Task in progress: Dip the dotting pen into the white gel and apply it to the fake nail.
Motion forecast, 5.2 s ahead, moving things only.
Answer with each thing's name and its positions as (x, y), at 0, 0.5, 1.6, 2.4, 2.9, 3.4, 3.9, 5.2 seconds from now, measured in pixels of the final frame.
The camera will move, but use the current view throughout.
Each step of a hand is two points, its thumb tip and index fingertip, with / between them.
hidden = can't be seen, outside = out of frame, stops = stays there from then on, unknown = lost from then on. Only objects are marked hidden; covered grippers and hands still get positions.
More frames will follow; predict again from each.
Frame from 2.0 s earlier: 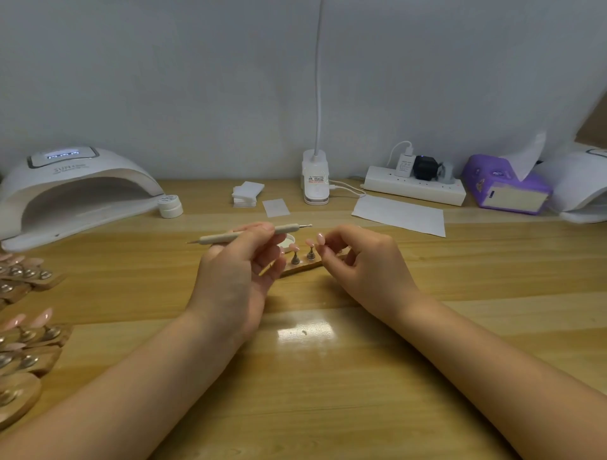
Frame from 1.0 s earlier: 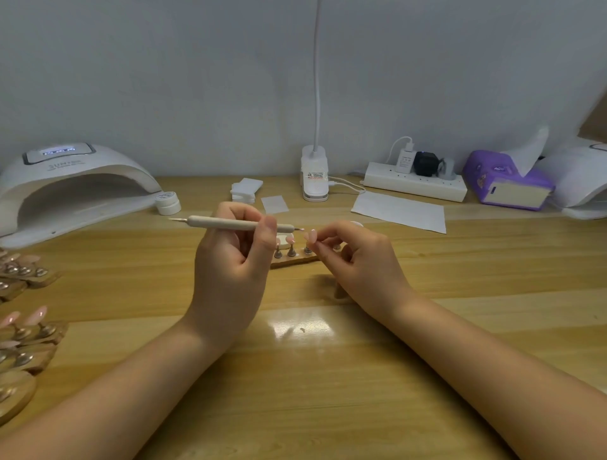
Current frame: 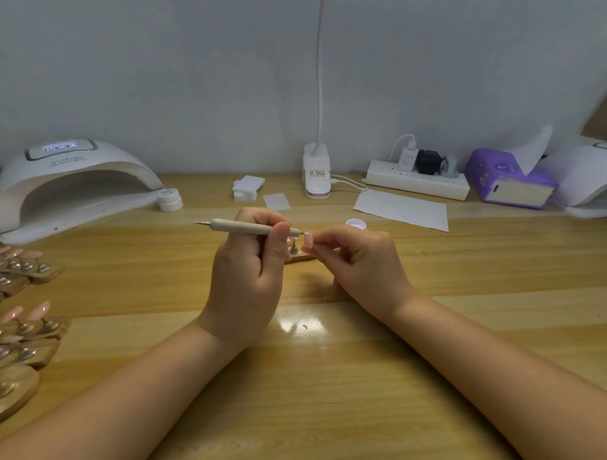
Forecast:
beige dotting pen: (251, 229) (253, 228) (246, 233) (258, 240) (258, 239) (243, 234) (261, 242) (248, 240)
pink fake nail on metal peg: (308, 241) (309, 240) (312, 234) (312, 236) (312, 237) (313, 235) (314, 233) (321, 225)
left hand: (283, 220)/(286, 224) (283, 221)/(288, 224) (282, 221)/(287, 217) (290, 234)/(295, 229) (292, 234)/(297, 228) (279, 226)/(284, 219) (293, 235)/(298, 230) (275, 225)/(280, 213)
right hand: (311, 244)/(307, 239) (311, 243)/(308, 239) (312, 238)/(309, 236) (313, 239)/(311, 236) (313, 239)/(309, 235) (312, 238)/(311, 235) (315, 239)/(311, 231) (322, 231)/(317, 225)

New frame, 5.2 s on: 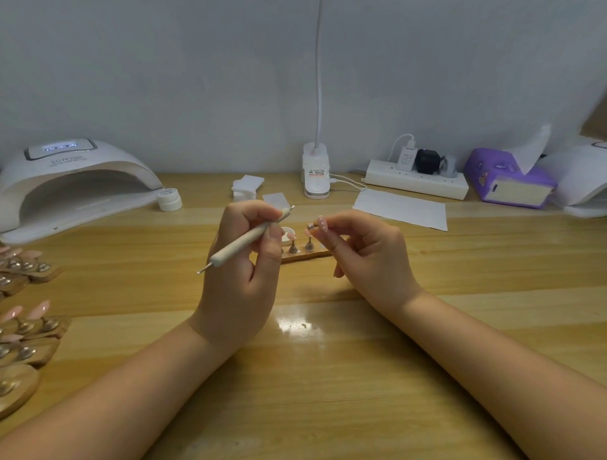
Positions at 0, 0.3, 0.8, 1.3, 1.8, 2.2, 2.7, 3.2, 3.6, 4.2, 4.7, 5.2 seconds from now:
beige dotting pen: (247, 239) (250, 238) (259, 242) (265, 247) (265, 248) (264, 248) (269, 247) (247, 197) (250, 181) (259, 187) (262, 188) (236, 169)
small open white gel jar: (355, 223) (355, 223) (355, 223) (355, 223) (355, 223) (355, 223) (358, 230) (348, 203) (312, 217) (305, 221) stops
pink fake nail on metal peg: (320, 225) (321, 225) (324, 228) (320, 236) (324, 242) stops
left hand: (274, 224)/(278, 213) (275, 224)/(281, 211) (269, 235)/(278, 216) (271, 245)/(274, 218) (272, 247)/(276, 221) (270, 246)/(277, 222) (271, 252)/(280, 222) (276, 181)/(291, 179) (279, 173)/(283, 188) (288, 187)/(288, 194) (288, 189)/(290, 196) (263, 154)/(269, 174)
right hand: (321, 230)/(316, 224) (317, 231)/(317, 228) (319, 229)/(322, 237) (320, 234)/(320, 240) (330, 225)/(335, 238) (357, 240)/(373, 190) (349, 240)/(364, 198) (337, 223)/(359, 167) (303, 244)/(321, 177) (295, 249)/(313, 184) (295, 252)/(313, 188) (295, 248)/(317, 188)

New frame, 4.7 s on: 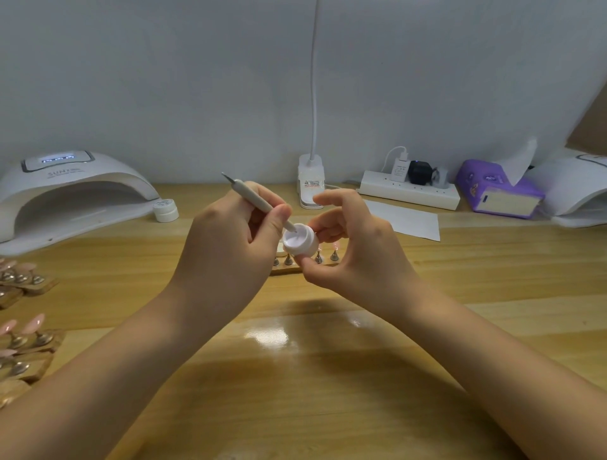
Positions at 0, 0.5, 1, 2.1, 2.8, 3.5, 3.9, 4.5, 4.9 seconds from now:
beige dotting pen: (259, 202) (234, 184) (228, 183) (262, 216) (226, 184) (234, 197) (230, 195) (233, 226) (231, 229)
small open white gel jar: (300, 240) (302, 238) (302, 237) (304, 237) (307, 235) (307, 236) (350, 215) (362, 240) (362, 235)
left hand: (285, 203)/(287, 209) (260, 170)/(266, 189) (246, 164)/(257, 191) (284, 215)/(282, 215) (241, 167)/(251, 186) (234, 167)/(241, 200) (238, 180)/(256, 194) (241, 216)/(257, 223) (238, 220)/(252, 224)
right hand: (291, 263)/(309, 201) (291, 259)/(312, 201) (291, 258)/(314, 199) (292, 256)/(316, 198) (293, 254)/(318, 196) (294, 254)/(319, 198) (334, 226)/(367, 194) (357, 244)/(373, 218) (331, 245)/(359, 251)

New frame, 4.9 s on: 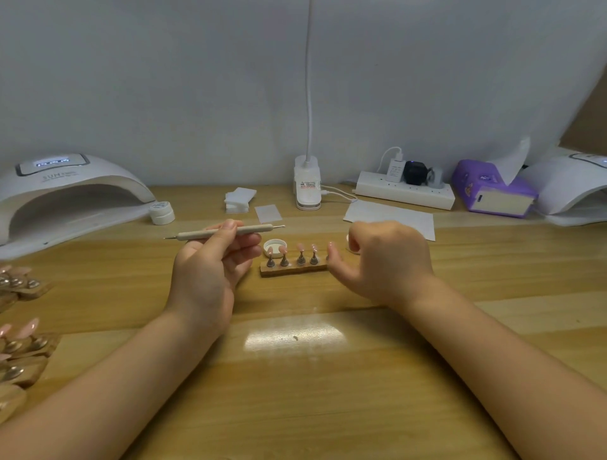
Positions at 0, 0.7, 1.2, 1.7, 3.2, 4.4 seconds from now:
beige dotting pen: (226, 231) (243, 242) (239, 241) (244, 242) (240, 233) (244, 247)
pink fake nail on metal peg: (314, 254) (323, 251) (322, 250) (327, 248) hidden hidden
pink fake nail on metal peg: (301, 254) (301, 254) (301, 254) (313, 252) (312, 248) (297, 254)
left hand: (233, 222)/(247, 226) (253, 232)/(262, 234) (247, 232)/(257, 232) (255, 233)/(264, 234) (247, 219)/(260, 230) (274, 235)/(277, 241)
right hand: (327, 246)/(354, 251) (315, 249)/(352, 265) (319, 249)/(346, 261) (312, 253)/(315, 255) (311, 254)/(309, 256) (298, 259)/(291, 252)

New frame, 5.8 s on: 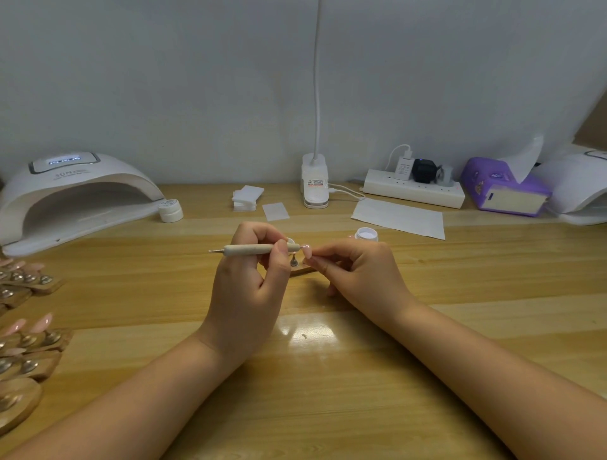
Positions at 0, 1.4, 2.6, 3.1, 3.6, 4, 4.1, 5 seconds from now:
beige dotting pen: (259, 248) (254, 248) (250, 247) (237, 232) (253, 255) (263, 262) stops
pink fake nail on metal peg: (307, 252) (307, 251) (309, 250) (318, 242) stops
left hand: (285, 240)/(289, 244) (286, 235)/(288, 238) (282, 234)/(284, 235) (277, 222)/(283, 218) (288, 241)/(298, 236) (293, 247)/(304, 245) stops
right hand: (306, 258)/(299, 248) (306, 258)/(299, 249) (308, 258)/(303, 250) (314, 250)/(313, 244) (318, 246)/(315, 240) stops

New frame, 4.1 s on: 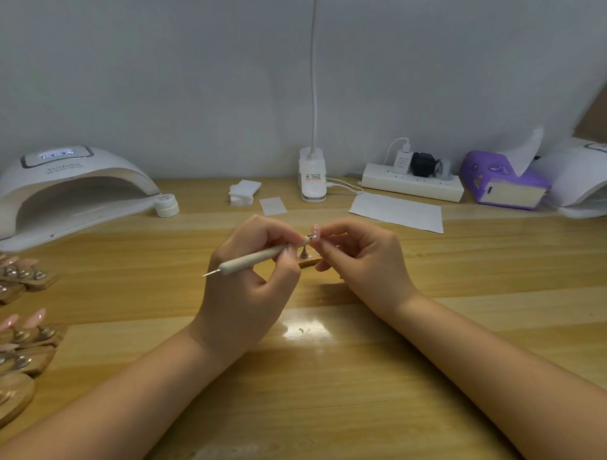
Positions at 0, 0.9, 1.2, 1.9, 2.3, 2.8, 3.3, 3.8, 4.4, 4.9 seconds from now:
beige dotting pen: (259, 256) (259, 256) (258, 256) (248, 244) (259, 250) (260, 252) (257, 249) (243, 239) (240, 193) (247, 200)
small open white gel jar: (364, 228) (364, 228) (364, 228) (364, 228) (364, 228) (364, 228) (364, 228) (364, 231) (322, 215) (311, 220)
pink fake nail on metal peg: (316, 233) (314, 234) (314, 234) (318, 231) (316, 245) (319, 244) (318, 247) (318, 247) (318, 247) hidden
left hand: (289, 242)/(300, 239) (289, 242)/(298, 239) (289, 242)/(298, 240) (273, 225)/(283, 211) (274, 237)/(284, 222) (275, 242)/(287, 228) (273, 240)/(286, 227) (267, 225)/(276, 218) (278, 183)/(289, 186) (277, 192)/(284, 203)
right hand: (315, 243)/(313, 234) (314, 244)/(311, 233) (314, 245)/(310, 234) (315, 238)/(312, 233) (316, 245)/(314, 248) (322, 243)/(322, 251) (366, 218)/(386, 188) (355, 235)/(376, 199) (311, 235)/(331, 174) (299, 242)/(318, 178)

